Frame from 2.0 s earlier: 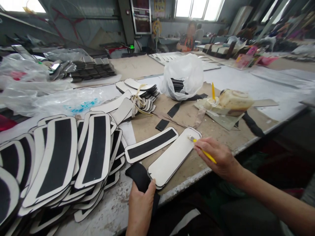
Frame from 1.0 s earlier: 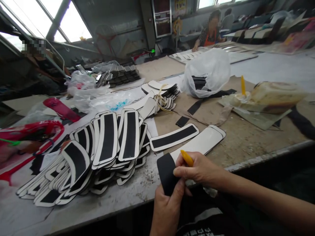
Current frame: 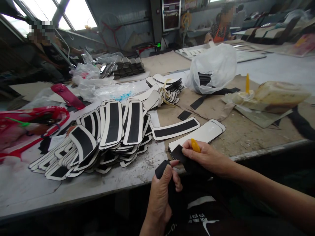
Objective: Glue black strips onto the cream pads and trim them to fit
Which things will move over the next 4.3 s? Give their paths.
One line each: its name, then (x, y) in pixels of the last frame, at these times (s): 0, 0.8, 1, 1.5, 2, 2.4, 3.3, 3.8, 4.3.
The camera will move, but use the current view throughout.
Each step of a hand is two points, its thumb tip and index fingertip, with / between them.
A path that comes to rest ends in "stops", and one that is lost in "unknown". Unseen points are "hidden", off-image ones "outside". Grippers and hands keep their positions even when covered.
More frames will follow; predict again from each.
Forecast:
yellow glue brush: (196, 147) (205, 169) (205, 165) (185, 136) (179, 141) (179, 143) (205, 127) stops
bunch of black strips: (163, 170) (168, 169) (168, 164) (158, 152) (158, 151) (158, 149) (158, 149) (160, 145) (159, 149)
black strip: (186, 161) (191, 178) (193, 175) (195, 146) (193, 148) (196, 149) (191, 142) (191, 144) (188, 144)
left hand: (170, 164)/(176, 165) (183, 166)/(181, 170) (182, 163)/(181, 169) (173, 149)/(169, 152) (172, 151)/(170, 153) (173, 148)/(170, 153) (173, 148)/(169, 153) (175, 145)/(172, 150) (173, 147)/(167, 153)
right hand: (182, 150)/(186, 156) (195, 174)/(191, 171) (193, 163)/(198, 172) (181, 143)/(188, 145) (177, 145)/(181, 146) (177, 146)/(180, 146) (204, 128)/(208, 127) stops

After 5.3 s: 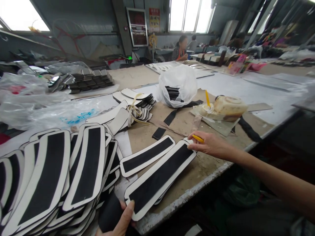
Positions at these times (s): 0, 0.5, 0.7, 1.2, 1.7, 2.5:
yellow glue brush: (198, 138) (197, 144) (198, 145) (205, 145) (203, 153) (200, 154)
cream pad: (161, 178) (163, 183) (164, 184) (166, 183) stops
black strip: (161, 178) (164, 180) (164, 180) (166, 180) (166, 180) (170, 178)
right hand: (188, 145)/(191, 143) (187, 148)/(196, 151) (187, 148)/(197, 152) (190, 149)/(199, 153) (189, 157)/(198, 160) (186, 159)/(196, 164)

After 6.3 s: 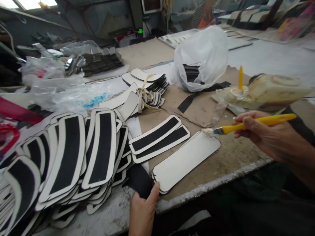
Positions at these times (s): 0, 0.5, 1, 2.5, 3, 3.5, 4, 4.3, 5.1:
yellow glue brush: (249, 125) (191, 164) (222, 147) (193, 185) (240, 153) (214, 198) (195, 216) (219, 169) (166, 171)
bunch of black strips: (140, 181) (141, 181) (140, 182) (141, 184) (140, 185) (132, 223) (157, 221) (141, 225) (136, 186)
black strip: hidden hidden hidden hidden hidden hidden (174, 191) (203, 179) (180, 179)
left hand: (156, 181)/(152, 183) (158, 185)/(156, 191) (159, 184)/(157, 192) (159, 187)/(157, 193) (160, 186)/(157, 193) (148, 222)/(154, 213) (176, 235)/(184, 232) (154, 227)/(157, 216) (156, 185)/(153, 182)
right hand: (244, 117)/(239, 120) (184, 163)/(186, 162) (216, 146)/(215, 145) (188, 181)/(187, 178) (230, 152)/(224, 148) (194, 203)/(194, 206) (171, 205)/(177, 208) (195, 172)/(197, 169) (166, 180)/(171, 181)

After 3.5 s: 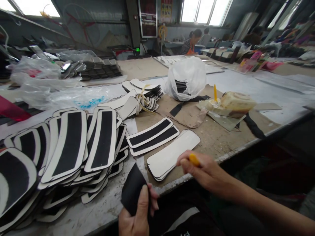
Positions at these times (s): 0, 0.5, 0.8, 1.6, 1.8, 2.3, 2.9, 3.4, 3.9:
yellow glue brush: (195, 160) (183, 173) (199, 146) (161, 157) (158, 156) (161, 156) (158, 158) stops
bunch of black strips: (134, 191) (153, 194) (138, 203) (134, 173) (133, 173) (134, 173) (134, 173) (138, 166) (139, 165)
black strip: hidden (169, 164) (190, 154) (174, 163) stops
left hand: (148, 186)/(151, 186) (170, 198)/(175, 202) (151, 199)/(152, 197) (152, 170)/(148, 171) (151, 169)/(148, 171) (151, 171)/(148, 171) (151, 170)/(148, 171) (153, 165)/(148, 164) (153, 165)/(149, 166)
right hand: (182, 164)/(183, 170) (167, 166)/(171, 174) (183, 149)/(184, 151) (161, 164)/(164, 165) (157, 164)/(161, 168) (160, 161)/(164, 163) (158, 160)/(163, 162) (159, 162)/(162, 160) (160, 162)/(163, 159)

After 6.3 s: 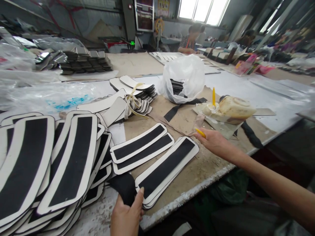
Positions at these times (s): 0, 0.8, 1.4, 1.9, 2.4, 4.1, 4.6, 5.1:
yellow glue brush: (201, 133) (202, 148) (206, 161) (207, 169) (217, 180) (216, 187) (216, 194) (213, 191)
bunch of black strips: (125, 188) (115, 206) (95, 226) (100, 225) (103, 226) (98, 227) (102, 220) (98, 222)
cream pad: (167, 169) (163, 178) (158, 190) (158, 197) (166, 199) (169, 199) (168, 199) (164, 200)
black strip: (167, 168) (164, 172) (159, 183) (159, 190) (165, 192) (171, 190) (171, 190) (168, 191)
left hand: (142, 186)/(137, 193) (134, 199)/(129, 201) (118, 210)/(113, 206) (119, 209)/(116, 214) (121, 208)/(122, 210) (115, 211)/(114, 201) (116, 207)/(117, 194) (121, 213)/(117, 194)
right hand: (194, 134)/(196, 138) (193, 148)/(193, 151) (190, 154)/(196, 160) (190, 166)/(197, 171) (201, 164)/(202, 166) (197, 182)/(199, 173) (199, 183)/(204, 180) (197, 174)/(202, 175)

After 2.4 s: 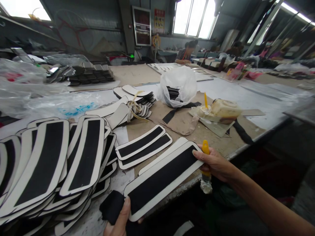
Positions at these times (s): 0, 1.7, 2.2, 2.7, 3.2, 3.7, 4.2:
yellow glue brush: (206, 165) (209, 174) (206, 178) (205, 176) (201, 170) (203, 169) (205, 169)
bunch of black strips: (113, 207) (108, 209) (111, 204) (109, 204) (112, 200) (115, 194) (114, 194)
left hand: (127, 193)/(128, 197) (123, 195)/(120, 190) (123, 192)/(123, 185) (128, 195)/(123, 184) (133, 190)/(126, 183) (132, 184)/(127, 181) (129, 184)/(127, 181)
right hand: (193, 152)/(195, 156) (192, 170)/(195, 165) (192, 169)/(197, 168) (191, 162)/(196, 165) (187, 157)/(194, 162) (187, 156)/(194, 161) (186, 159)/(188, 161)

